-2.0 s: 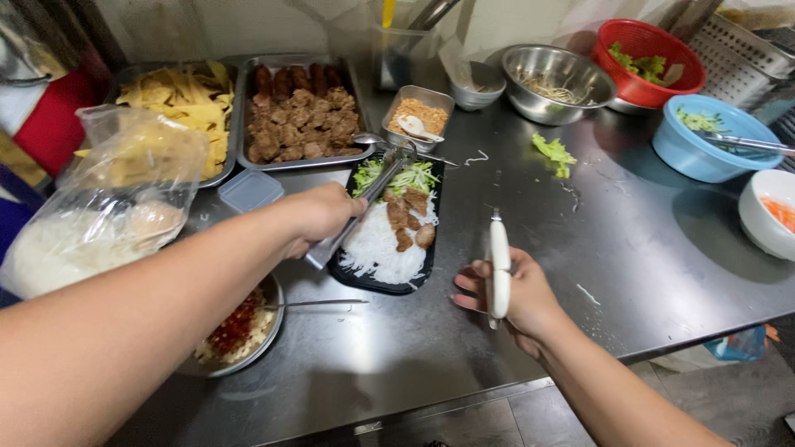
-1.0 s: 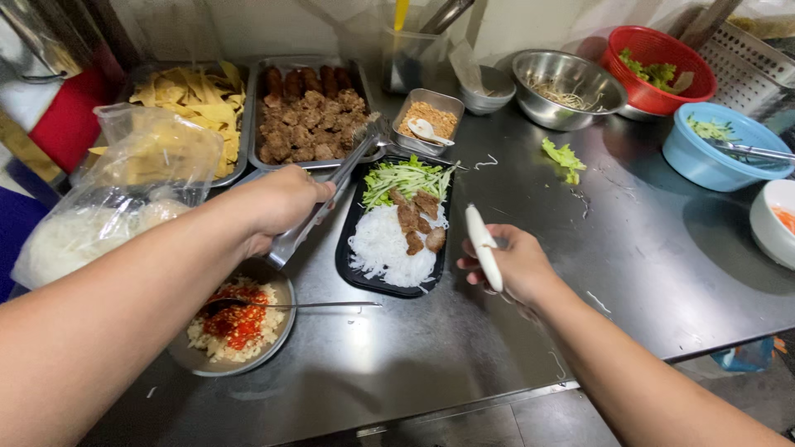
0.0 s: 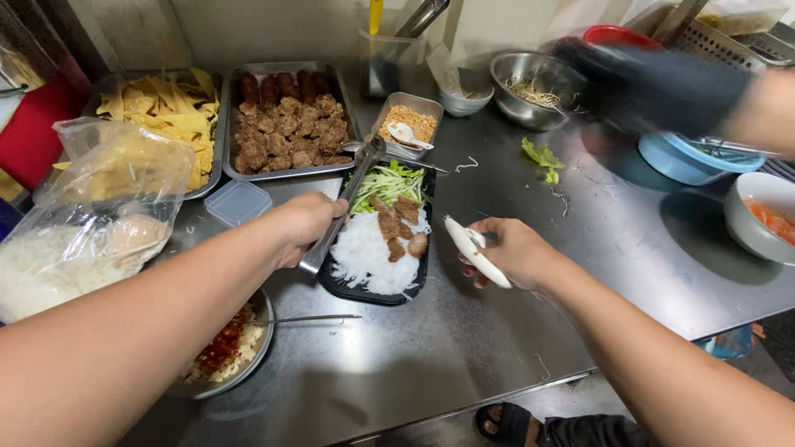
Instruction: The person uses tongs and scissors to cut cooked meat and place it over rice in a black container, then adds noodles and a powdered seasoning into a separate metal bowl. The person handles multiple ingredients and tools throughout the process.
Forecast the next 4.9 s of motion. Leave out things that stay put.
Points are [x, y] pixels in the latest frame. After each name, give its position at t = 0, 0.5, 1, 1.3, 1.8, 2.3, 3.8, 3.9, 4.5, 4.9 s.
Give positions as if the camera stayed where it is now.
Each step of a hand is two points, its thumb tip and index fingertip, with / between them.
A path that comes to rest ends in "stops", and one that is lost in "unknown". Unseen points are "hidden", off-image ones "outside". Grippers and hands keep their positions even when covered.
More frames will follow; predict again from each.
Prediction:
metal tongs: [344, 205] [353, 207] [255, 177] [285, 171] [277, 186] [368, 314] [356, 232] [353, 229] [237, 92] [255, 93]
white-handled scissors: [465, 241] [522, 243] [516, 246] [505, 252] [495, 259] [475, 289] [504, 270] [505, 268] [490, 248] [473, 249]
black food container: [379, 233] [411, 235] stops
brown grilled meat piece: hidden hidden hidden [332, 147] [354, 129] [426, 219] [431, 214] stops
left hand: [347, 202]/[348, 226] [361, 206]/[355, 233] [268, 163]/[261, 186] [286, 158]/[292, 182] [277, 176]/[285, 201] [375, 310]/[384, 327] [364, 230]/[342, 255] [359, 226]/[337, 257] [254, 86]/[244, 109] [274, 94]/[255, 104]
right hand: [466, 257]/[463, 240] [536, 272]/[540, 236] [522, 271]/[529, 240] [516, 285]/[516, 250] [513, 262]/[488, 276] [499, 278]/[463, 303] [515, 270]/[495, 292] [516, 268]/[497, 289] [492, 251]/[481, 268] [469, 250]/[459, 276]

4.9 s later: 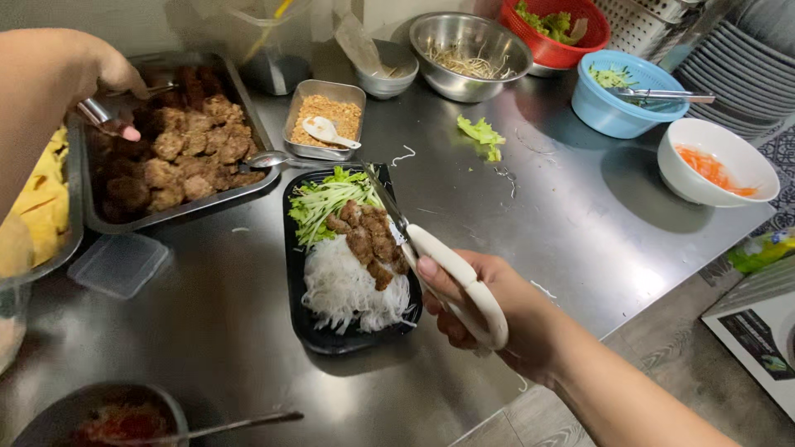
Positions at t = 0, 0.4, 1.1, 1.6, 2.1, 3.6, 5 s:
metal tongs: [134, 97] [104, 92] [260, 195] [301, 209] [308, 206] [304, 224] [277, 208]
white-handled scissors: [425, 255] [425, 241] [411, 206] [453, 194] [469, 195] [429, 203] [380, 177]
reddish grilled sausage: [171, 89] [151, 59] [270, 78] [332, 57] [353, 49] [364, 127] [327, 109]
left hand: [159, 95]/[139, 111] [137, 70]/[150, 90] [243, 193]/[283, 213] [280, 217]/[328, 232] [285, 225]/[333, 234] [285, 236]/[319, 252] [264, 216]/[290, 236]
right hand: [420, 258]/[415, 284] [438, 243]/[423, 276] [538, 134]/[362, 209] [631, 121]/[392, 170] [568, 141]/[393, 214] [503, 138]/[370, 231] [419, 117]/[328, 190]

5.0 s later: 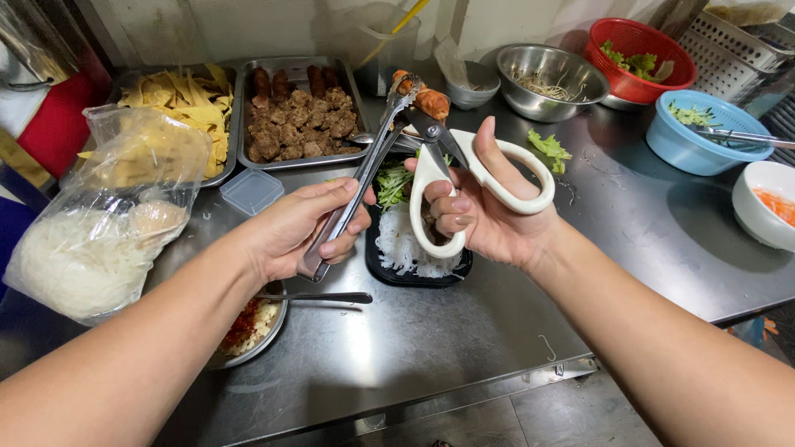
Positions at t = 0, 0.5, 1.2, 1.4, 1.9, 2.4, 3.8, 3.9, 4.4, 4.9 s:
metal tongs: [363, 178] [375, 189] [315, 202] [326, 229] [322, 241] [323, 238] [309, 220] [299, 224] [329, 196] [381, 203]
white-handled scissors: [452, 161] [445, 158] [511, 245] [517, 236] [497, 249] [484, 267] [523, 252] [529, 257] [493, 245] [591, 227]
black food container: [416, 223] [416, 223] [416, 223] [416, 223] [416, 223] [416, 223] [416, 223] [416, 223] [425, 219] [505, 213]
reddish grilled sausage: [422, 97] [431, 106] [383, 151] [397, 196] [403, 208] [404, 210] [392, 214] stops
left hand: [352, 182]/[368, 203] [370, 192]/[384, 211] [321, 195]/[321, 219] [335, 223]/[328, 245] [330, 229]/[327, 256] [331, 243]/[312, 262] [322, 211]/[302, 245] [322, 211]/[295, 249] [334, 190]/[327, 225] [375, 223]/[353, 212]
right hand: [495, 115]/[408, 166] [480, 117]/[410, 166] [512, 270]/[482, 266] [501, 254]/[503, 251] [484, 277]/[499, 251] [467, 298]/[508, 253] [512, 285]/[519, 256] [515, 281]/[525, 265] [479, 263]/[493, 249] [587, 245]/[604, 219]

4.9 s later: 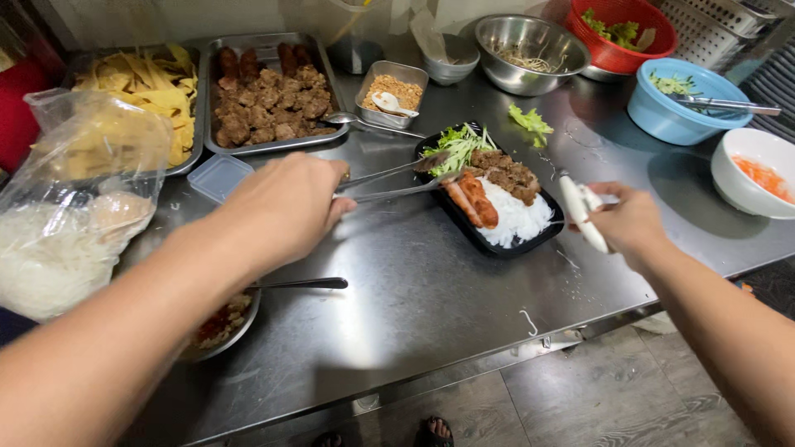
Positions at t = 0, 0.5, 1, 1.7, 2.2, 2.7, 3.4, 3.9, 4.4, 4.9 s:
metal tongs: [360, 186] [366, 183] [376, 179] [369, 184] [370, 196] [418, 271] [388, 238] [417, 280] [421, 284] [417, 279]
white-handled scissors: [575, 202] [593, 265] [598, 272] [590, 267] [569, 268] [539, 276] [555, 255] [536, 243] [531, 229] [527, 234]
reddish grilled sausage: [472, 200] [476, 201] [472, 206] [477, 196] [465, 182] [467, 171] [483, 188] [488, 193] [481, 190] [475, 195]
left hand: [355, 207]/[332, 196] [348, 179]/[347, 179] [372, 184]/[360, 171] [370, 196]/[350, 185] [373, 209]/[346, 204] [422, 252]/[430, 287] [384, 236]/[393, 263] [415, 272]/[424, 300] [420, 280]/[429, 302] [416, 274]/[421, 295]
right hand: [572, 220]/[588, 194] [586, 295]/[587, 273] [605, 308]/[588, 270] [598, 275]/[592, 293] [582, 285]/[577, 303] [540, 288]/[536, 303] [601, 247]/[546, 282] [539, 229]/[523, 267] [548, 199]/[523, 259] [524, 227]/[516, 251]

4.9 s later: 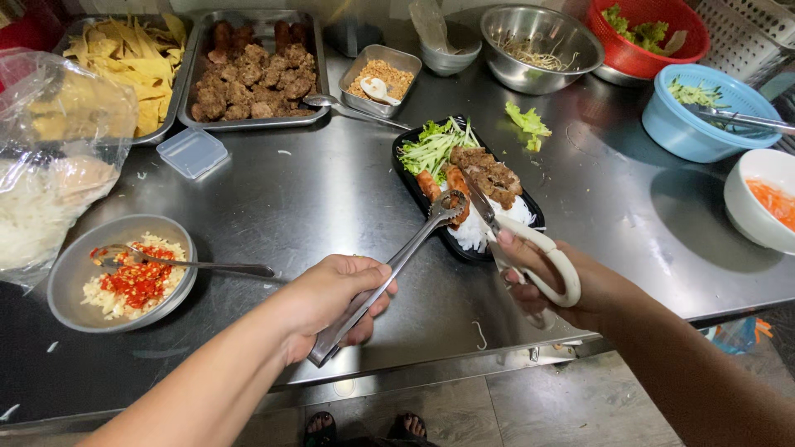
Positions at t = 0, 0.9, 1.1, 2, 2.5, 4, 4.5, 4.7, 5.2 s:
metal tongs: [388, 276] [385, 267] [381, 264] [380, 260] [393, 267] stops
white-handled scissors: [509, 242] [513, 236] [514, 235] [527, 237] [524, 238] [525, 248] [526, 241] stops
left hand: [388, 271]/[390, 293] [380, 265]/[384, 289] [379, 259]/[378, 283] [379, 259]/[375, 282] [389, 262]/[394, 286] stops
right hand: [505, 234]/[497, 259] [532, 205]/[506, 262] [524, 211]/[513, 262] [520, 228]/[518, 254] [531, 224]/[520, 268] [528, 237]/[508, 265] [541, 214]/[518, 268] [527, 239]/[518, 265] [560, 215]/[519, 270]

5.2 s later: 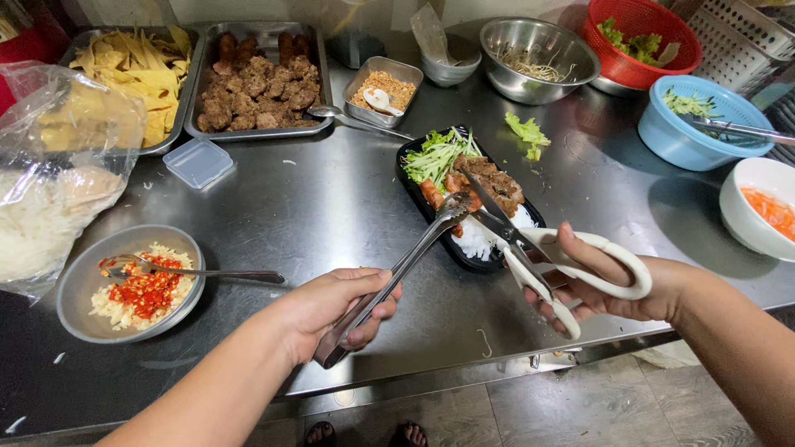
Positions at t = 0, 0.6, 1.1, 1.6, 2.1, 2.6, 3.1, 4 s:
metal tongs: [395, 276] [401, 279] [401, 280] [405, 271] [392, 250] [374, 239] [387, 286] [399, 287]
white-handled scissors: [532, 251] [531, 265] [530, 263] [555, 260] [572, 248] [514, 254] [545, 243] [517, 256]
reddish grilled sausage: [457, 200] [460, 201] [459, 199] [461, 200] [462, 201] [462, 201] [461, 184] [460, 188]
left hand: [386, 273]/[394, 295] [393, 278]/[400, 302] [393, 275]/[407, 302] [402, 279]/[392, 308] [398, 255]/[378, 274] [374, 240]/[375, 279] [385, 279]/[397, 307] [396, 282]/[403, 309]
right hand: [560, 223]/[520, 277] [551, 240]/[507, 289] [532, 252]/[512, 285] [563, 253]/[540, 283] [581, 237]/[565, 275] [506, 283]/[538, 243] [536, 257]/[529, 259] [535, 238]/[502, 288]

